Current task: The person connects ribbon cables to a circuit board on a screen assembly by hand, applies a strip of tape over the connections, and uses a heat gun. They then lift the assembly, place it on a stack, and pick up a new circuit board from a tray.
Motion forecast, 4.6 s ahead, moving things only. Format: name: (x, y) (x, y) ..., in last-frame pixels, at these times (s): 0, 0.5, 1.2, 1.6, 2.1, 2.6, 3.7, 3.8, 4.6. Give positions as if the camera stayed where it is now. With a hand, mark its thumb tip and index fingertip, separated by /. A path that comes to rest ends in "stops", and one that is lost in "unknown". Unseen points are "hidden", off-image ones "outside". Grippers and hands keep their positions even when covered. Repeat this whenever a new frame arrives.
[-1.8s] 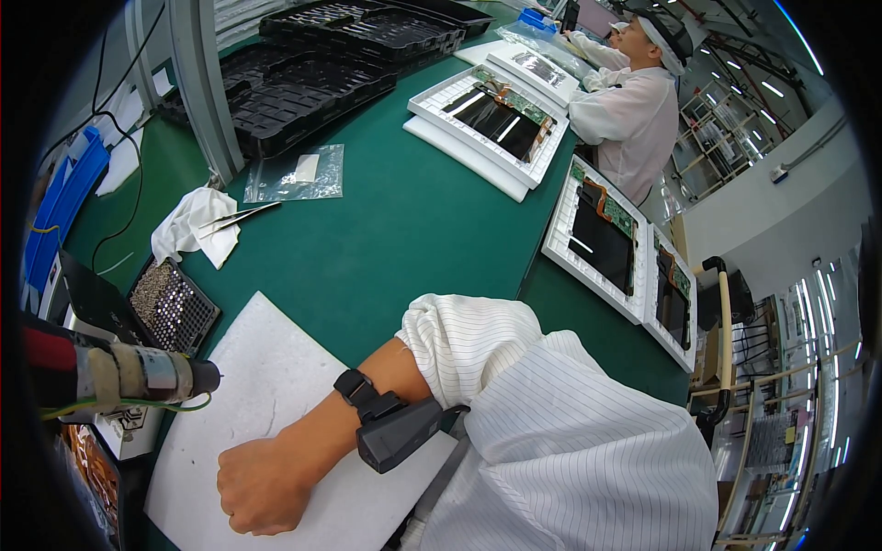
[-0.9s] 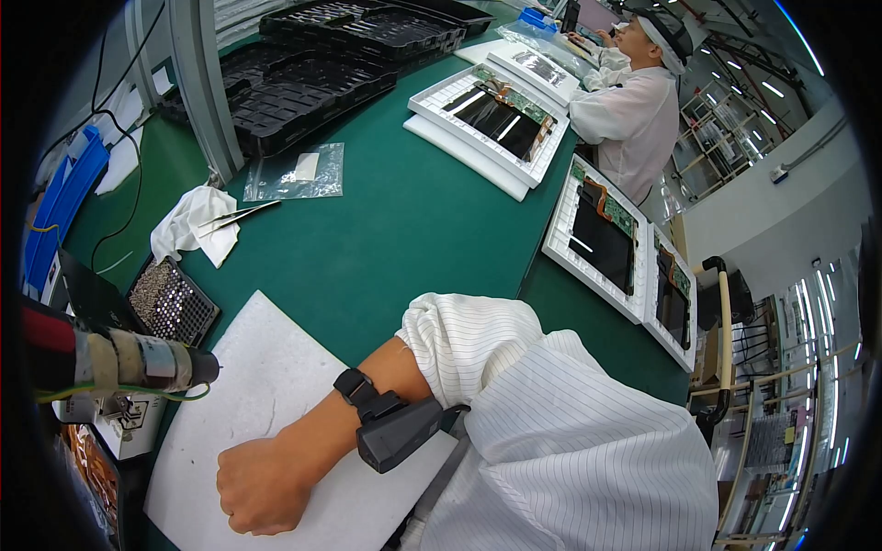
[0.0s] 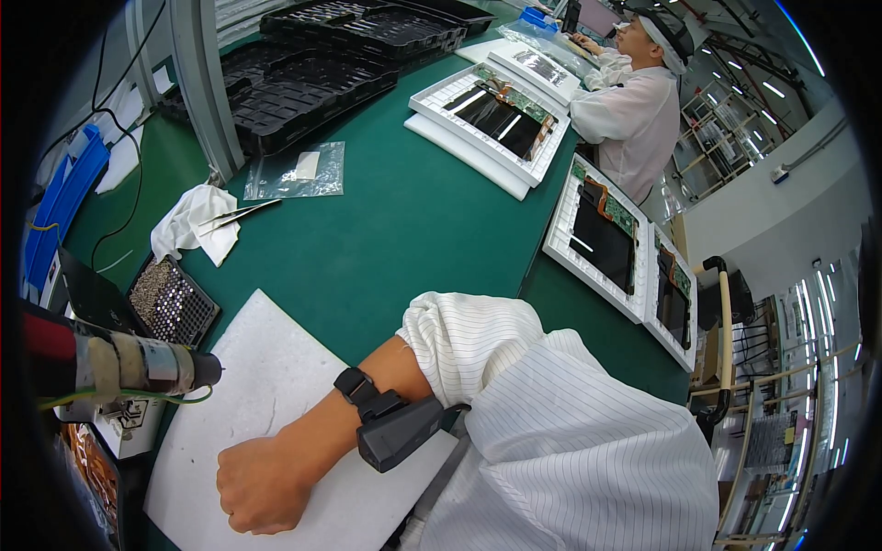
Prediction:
right hand: (262, 526)/(263, 505) (261, 525)/(263, 504) (262, 526)/(263, 505) (262, 525)/(263, 504) (261, 526)/(263, 504) (261, 526)/(262, 504) (261, 527)/(262, 507) (261, 528)/(262, 508) (285, 482)/(287, 476)

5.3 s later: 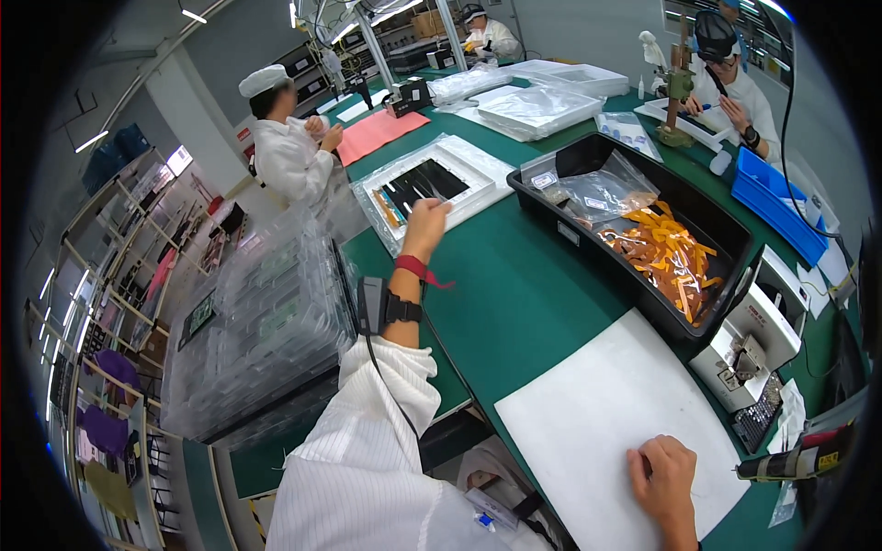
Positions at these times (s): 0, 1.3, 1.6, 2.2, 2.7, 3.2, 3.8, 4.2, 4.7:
white-framed screen assembly: (423, 187) (436, 185) (431, 178) (465, 115) (607, 176) (633, 200) (605, 445) (625, 479) (658, 471)
left hand: (458, 205)/(449, 205) (402, 210)/(402, 217) (406, 200)/(408, 198) (450, 167)/(449, 166) (573, 328)/(553, 298) (565, 443)/(565, 365) (453, 390)/(492, 350) (525, 413)/(547, 377) (579, 401)/(599, 372)
right hand: (637, 456)/(648, 465) (627, 447)/(638, 456) (626, 449)/(635, 456) (627, 451)/(635, 456) (669, 426)/(674, 394) (735, 384)/(724, 360) (673, 510)/(657, 506) outside (681, 547)/outside

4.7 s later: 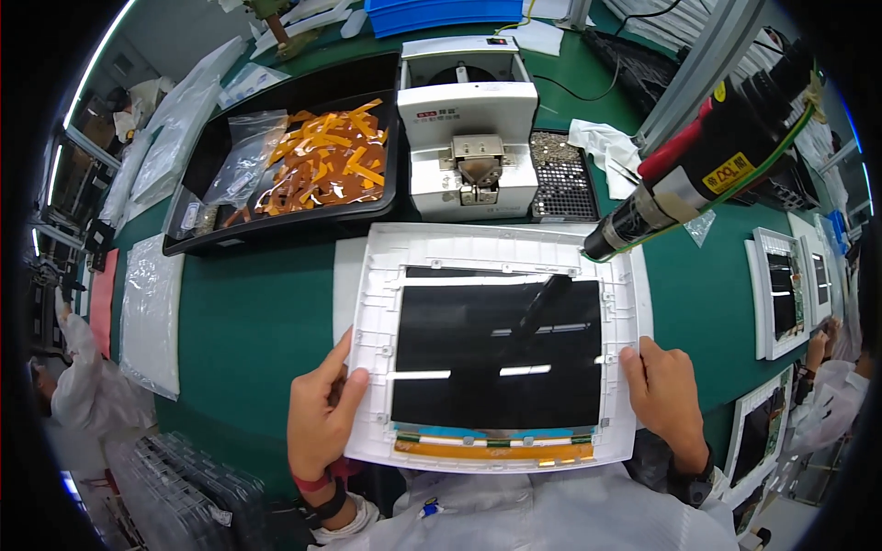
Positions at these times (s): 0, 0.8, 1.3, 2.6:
left hand: (362, 373)/(351, 330) (349, 366)/(339, 331) (350, 368)/(345, 332) (346, 379)/(350, 349)
right hand: (623, 353)/(637, 372) (629, 337)/(643, 352) (630, 334)/(644, 342) (632, 346)/(646, 355)

